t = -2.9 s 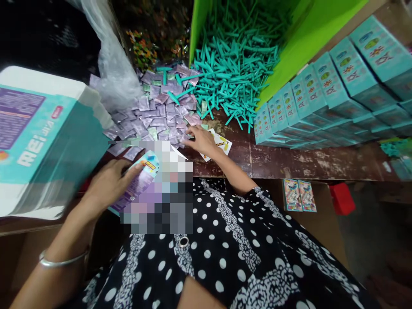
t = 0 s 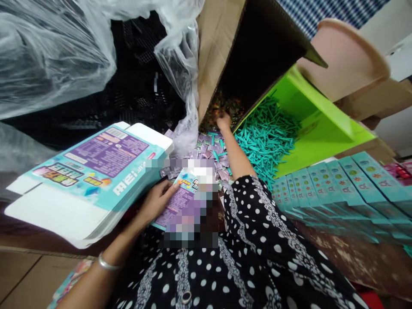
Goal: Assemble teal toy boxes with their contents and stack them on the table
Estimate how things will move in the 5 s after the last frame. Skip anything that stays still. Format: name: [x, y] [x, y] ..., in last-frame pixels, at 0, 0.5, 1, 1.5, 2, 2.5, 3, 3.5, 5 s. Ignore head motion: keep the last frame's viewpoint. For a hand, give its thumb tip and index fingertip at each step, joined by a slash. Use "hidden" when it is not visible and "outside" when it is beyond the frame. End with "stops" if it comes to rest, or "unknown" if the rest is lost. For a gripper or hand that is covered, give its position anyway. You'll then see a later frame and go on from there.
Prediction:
teal toy box: [185, 200] [184, 202] [184, 204] [188, 205] [212, 217] [217, 221] [214, 213] [221, 230] [209, 228]
clear bag of colorful blocks: hidden [180, 113] [176, 109] [224, 151] [219, 173] [226, 185] hidden hidden hidden
black plastic grid plate: hidden hidden [166, 99] [207, 156] [210, 162] [213, 168] [216, 173] hidden hidden
left hand: [182, 184]/[177, 193] [182, 184]/[178, 193] [181, 184]/[178, 193] [181, 185]/[175, 190] [199, 191]/[188, 193] [203, 195]/[193, 196] [194, 191]/[187, 187] [199, 206]/[192, 189] [193, 203]/[188, 182]

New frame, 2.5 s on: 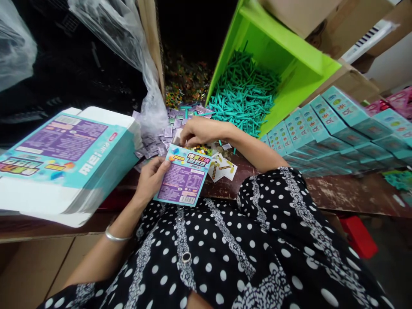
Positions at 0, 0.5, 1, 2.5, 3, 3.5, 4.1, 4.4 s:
teal toy box: [183, 175] [179, 170] [191, 183] [187, 187] [191, 190] [189, 192] [192, 204] [194, 212]
left hand: [173, 160]/[171, 167] [163, 158]/[163, 159] [175, 172]/[170, 161] [171, 172]/[167, 157] [178, 162]/[178, 168] [188, 156]/[176, 162] [190, 171]/[191, 166] [191, 185]/[191, 174]
right hand: [190, 147]/[187, 151] [198, 119]/[195, 121] [188, 148]/[192, 157] [203, 159]/[201, 148] [203, 160]/[202, 162] [202, 162]/[201, 164] [202, 169]/[199, 169] [209, 174]/[201, 171]

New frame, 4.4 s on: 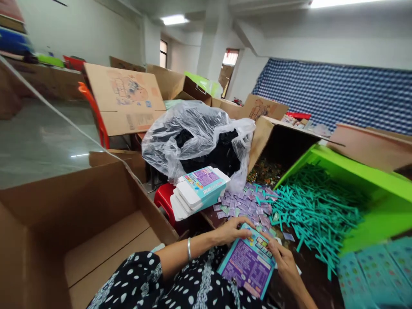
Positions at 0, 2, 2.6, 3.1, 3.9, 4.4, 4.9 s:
teal toy box: [248, 262] outside stops
teal toy box: [201, 182] [199, 181] [250, 183] [241, 240] [251, 215] [240, 237] [244, 239]
left hand: [255, 233]/[253, 229] [221, 192]/[216, 184] [232, 165]/[232, 174] [254, 236]/[249, 251] [242, 201]/[235, 195] [236, 205]/[230, 211] [247, 215]/[239, 213]
right hand: [269, 238]/[260, 235] outside [268, 219]/[285, 191] [261, 255]/[251, 241] [264, 210]/[268, 192] [256, 213]/[255, 221] [249, 217]/[246, 217]

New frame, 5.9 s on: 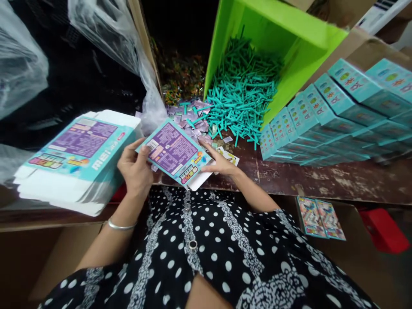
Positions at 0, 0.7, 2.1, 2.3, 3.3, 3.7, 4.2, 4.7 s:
teal toy box: [176, 153] [163, 194] [159, 196] [158, 196] [158, 194] [157, 194] [165, 188] [175, 179]
pickaxe picture card: hidden [222, 155] [233, 149] hidden hidden hidden hidden hidden
teal T-shaped plastic tool: hidden hidden hidden hidden hidden hidden [218, 133] [205, 146]
small purple sachet: hidden hidden hidden hidden [183, 153] [196, 146] [221, 138] hidden
left hand: [150, 144]/[148, 140] [168, 180]/[160, 180] [164, 181]/[160, 182] [164, 180]/[161, 180] [158, 180]/[156, 183] [159, 177]/[156, 182] [167, 172]/[161, 179] [175, 165]/[169, 170]
right hand: [199, 169]/[195, 139] [213, 167]/[216, 159] [237, 156]/[233, 143] unknown

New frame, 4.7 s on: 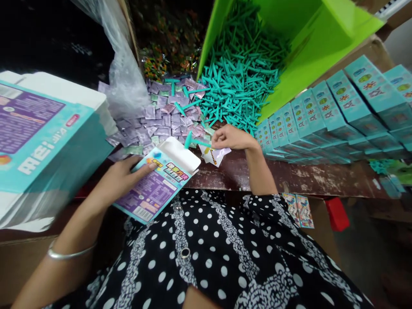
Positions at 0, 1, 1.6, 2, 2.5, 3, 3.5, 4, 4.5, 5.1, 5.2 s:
teal toy box: [156, 182] [158, 168] [154, 171] [156, 163] [156, 165] [155, 162] [155, 166] [154, 163] [163, 167] [167, 165] [169, 167]
clear bag of colorful blocks: hidden hidden hidden hidden hidden hidden [160, 68] [178, 83] [177, 118] [163, 127] [165, 130]
black plastic grid plate: hidden hidden [12, 8] [109, 62] [165, 132] [157, 133] hidden hidden hidden hidden hidden
left hand: [157, 165]/[149, 169] [148, 149]/[147, 161] [147, 148]/[146, 162] [144, 149]/[144, 161] [141, 149]/[145, 157] [140, 147]/[146, 158] [140, 148]/[145, 160] [141, 149]/[144, 158] [148, 155]/[149, 156] [151, 155]/[150, 155] [153, 155]/[153, 157]
right hand: [210, 149]/[214, 148] [70, 49]/[46, 41] [23, 21]/[23, 4] [82, 1]/[110, 44] [154, 121]/[159, 127] unknown

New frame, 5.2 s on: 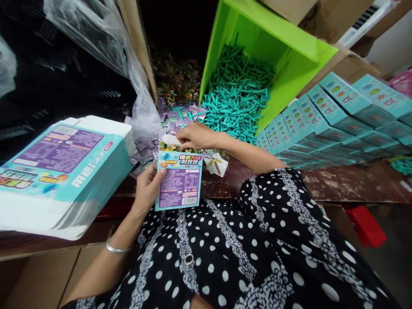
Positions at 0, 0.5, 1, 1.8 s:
teal toy box: [179, 178] [178, 178] [184, 184] [190, 195]
left hand: [166, 167]/[166, 170] [165, 166]/[164, 168] [169, 174]/[158, 157] [178, 164]/[170, 168]
right hand: [184, 148]/[187, 148] [184, 142]/[194, 147] [201, 155]/[196, 145] [192, 167]/[201, 165]

